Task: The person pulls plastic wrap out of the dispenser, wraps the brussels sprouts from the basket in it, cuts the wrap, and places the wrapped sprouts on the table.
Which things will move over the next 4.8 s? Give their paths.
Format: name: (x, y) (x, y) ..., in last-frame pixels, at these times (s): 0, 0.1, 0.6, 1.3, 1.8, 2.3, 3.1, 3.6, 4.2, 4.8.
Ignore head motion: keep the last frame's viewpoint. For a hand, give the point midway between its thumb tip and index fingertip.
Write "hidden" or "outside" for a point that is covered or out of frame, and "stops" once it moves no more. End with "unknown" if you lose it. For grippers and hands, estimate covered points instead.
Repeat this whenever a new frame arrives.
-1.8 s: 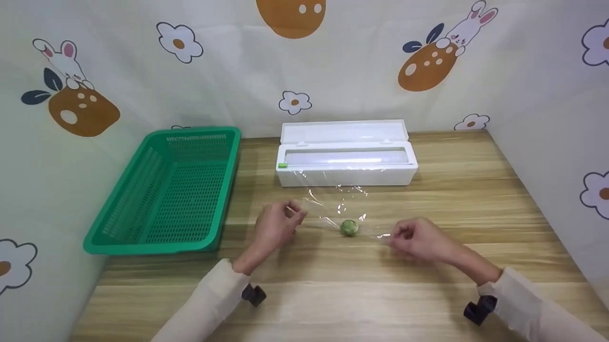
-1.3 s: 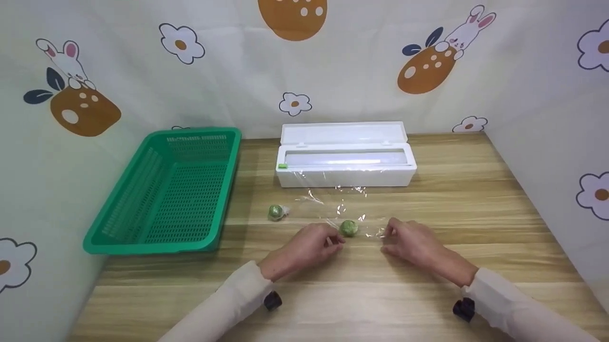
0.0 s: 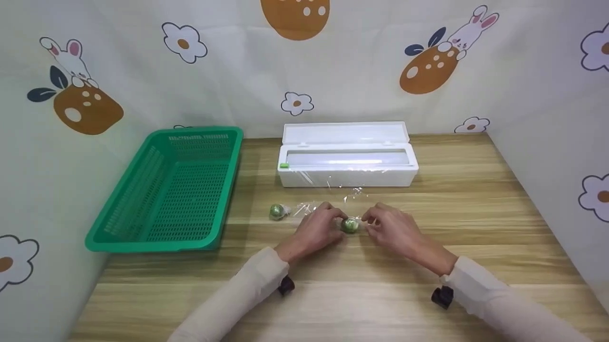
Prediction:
green brussels sprout: (350, 225) (350, 224) (350, 222) (350, 216) (349, 211) (349, 203) (349, 196) (350, 193) stops
sheet of clear plastic wrap: (343, 201) (342, 202) (347, 198) (351, 193) (353, 191) (350, 191) stops
left hand: (341, 231) (341, 229) (342, 227) (345, 219) (342, 212) (340, 207) (339, 199) (341, 196) (340, 193) (335, 192)
right hand: (362, 228) (358, 229) (352, 229) (351, 218) (349, 217) (349, 206) (350, 200) (349, 197) stops

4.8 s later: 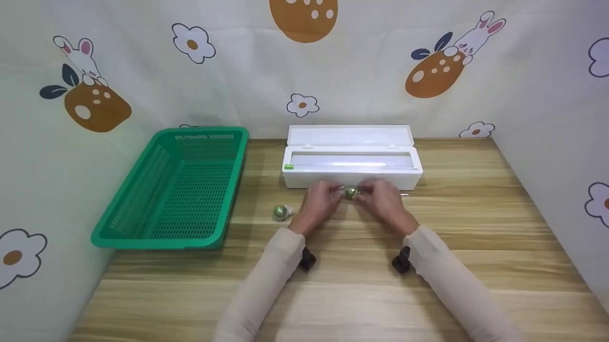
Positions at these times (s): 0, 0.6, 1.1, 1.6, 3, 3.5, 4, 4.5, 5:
sheet of clear plastic wrap: (351, 191) (370, 198) stops
green slide cutter of the dispenser: (288, 166) (288, 166) (288, 166) (288, 166) (291, 167) (293, 167) (319, 167) (352, 167) (408, 168)
left hand: (338, 194) (295, 179) (290, 168) stops
right hand: (351, 196) (349, 176) (316, 176) (296, 176) (290, 171) (296, 169) (322, 171) (355, 171) (408, 172)

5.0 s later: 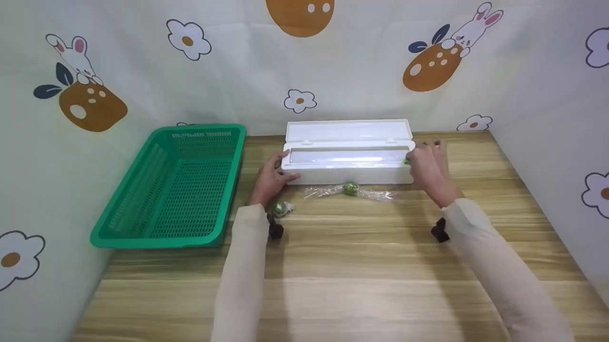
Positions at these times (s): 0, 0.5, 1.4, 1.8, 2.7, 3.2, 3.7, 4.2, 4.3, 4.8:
left hand: (290, 167) (291, 167) (304, 168) (303, 172) (306, 190) (303, 200) (304, 202) (321, 189) (328, 189) (339, 192)
right hand: (407, 166) (414, 167) (400, 169) (398, 170) (405, 186) (401, 202) (397, 204) (376, 189) (367, 190) (353, 191)

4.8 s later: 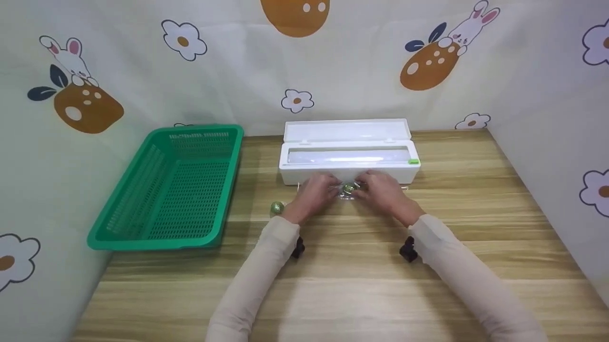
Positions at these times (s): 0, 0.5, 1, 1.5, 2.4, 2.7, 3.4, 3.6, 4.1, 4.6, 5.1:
green brussels sprout: (348, 189) (349, 189) (350, 190) (350, 192) (351, 191) (350, 202) (346, 204) (346, 205) (348, 212) stops
sheet of clear plastic wrap: (348, 191) (349, 190) (350, 190) (350, 192) (351, 191) (350, 203) stops
left hand: (337, 192) (340, 195) (337, 192) (339, 194) (344, 195) (345, 200) (343, 208) stops
right hand: (351, 191) (349, 195) (350, 197) (350, 197) (349, 202) (354, 207) (342, 216) (343, 214) (348, 211) stops

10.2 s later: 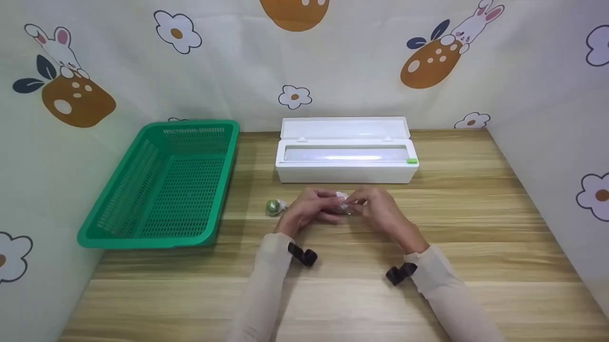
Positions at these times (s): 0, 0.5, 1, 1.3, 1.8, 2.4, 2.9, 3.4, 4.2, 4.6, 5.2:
green brussels sprout: (343, 204) (345, 200) (343, 199) (343, 200) (344, 202) (344, 204) (344, 205) (342, 203) (345, 191) stops
sheet of clear plastic wrap: (343, 202) (345, 199) (343, 197) (343, 199) (344, 202) (344, 204) (344, 205) (342, 203) (345, 191) stops
left hand: (338, 202) (340, 203) (339, 202) (339, 200) (339, 202) (339, 203) (337, 206) (337, 206) (340, 193) (337, 186) (338, 191)
right hand: (343, 210) (349, 205) (341, 203) (344, 205) (346, 204) (343, 203) (343, 203) (341, 205) (348, 192) (347, 191) (344, 195)

